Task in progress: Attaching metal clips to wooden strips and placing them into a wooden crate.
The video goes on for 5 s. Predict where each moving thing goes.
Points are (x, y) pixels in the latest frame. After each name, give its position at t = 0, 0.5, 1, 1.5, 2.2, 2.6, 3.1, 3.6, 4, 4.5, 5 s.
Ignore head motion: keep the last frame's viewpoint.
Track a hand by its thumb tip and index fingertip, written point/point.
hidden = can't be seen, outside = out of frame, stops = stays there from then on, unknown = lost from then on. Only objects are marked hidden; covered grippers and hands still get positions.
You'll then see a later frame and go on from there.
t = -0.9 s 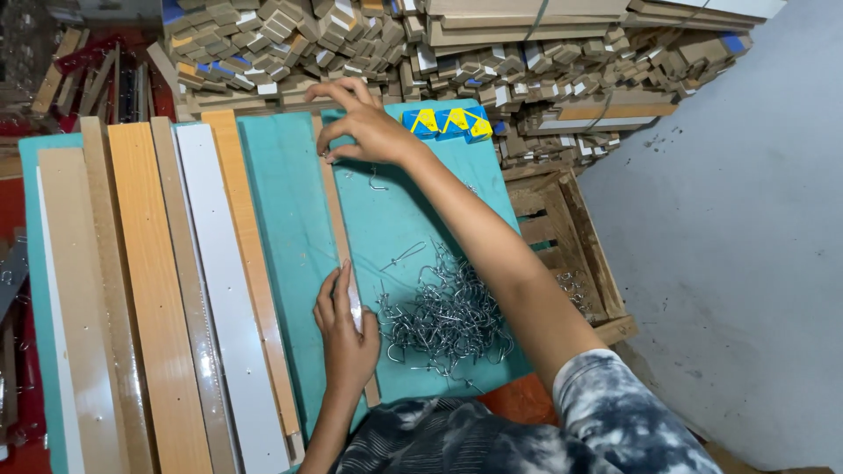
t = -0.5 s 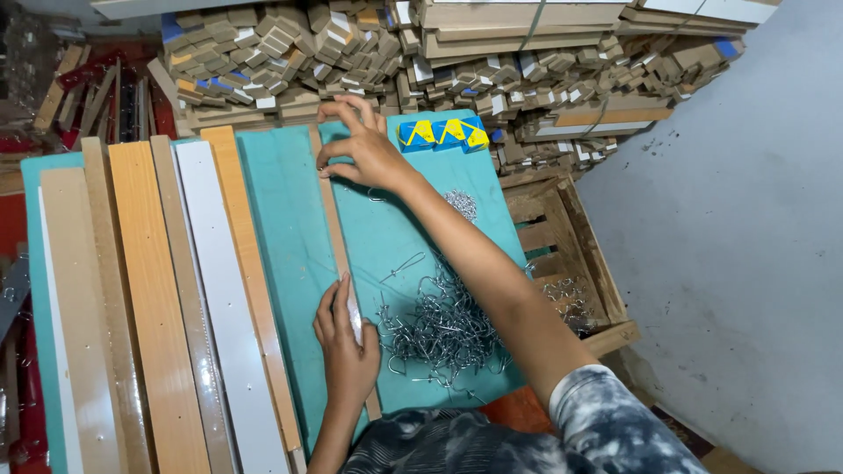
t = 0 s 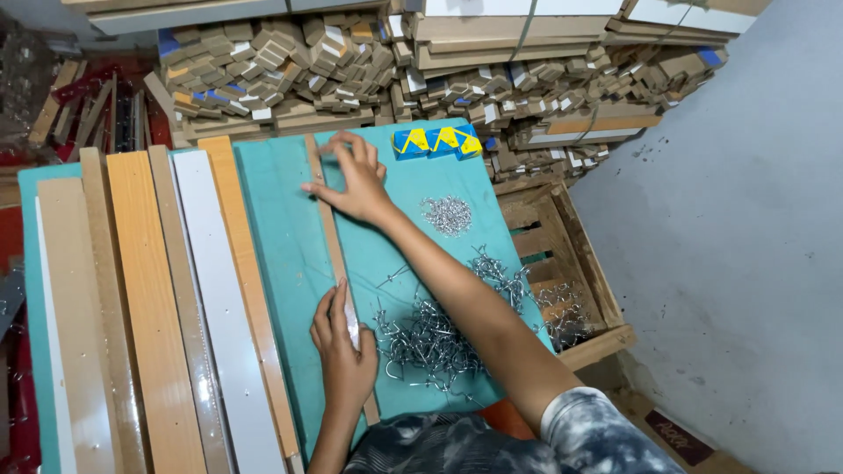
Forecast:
right hand: (303, 189)/(317, 156) (371, 117)/(450, 66) (318, 183)/(313, 177) (321, 179)/(319, 171) (318, 186)/(327, 179) (321, 170)/(320, 172) (324, 176)/(327, 172) (325, 172)/(325, 174) (319, 175)/(332, 179) (324, 173)/(320, 175) (311, 170)/(329, 179)

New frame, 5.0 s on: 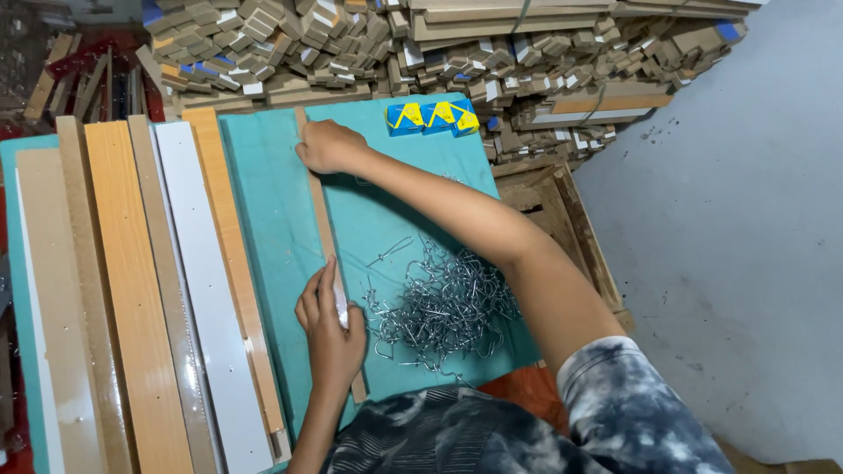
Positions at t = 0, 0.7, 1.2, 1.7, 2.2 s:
thin brown wooden strip: (329, 254) (327, 233) stops
left hand: (349, 308)/(333, 262) (344, 289)/(329, 245) (341, 295)/(310, 254) (360, 353)/(323, 316) (373, 345)/(328, 305)
right hand: (299, 147)/(317, 156) (421, 180)/(416, 169) (424, 180)/(425, 177) (432, 174)/(435, 175) (429, 188)/(425, 181)

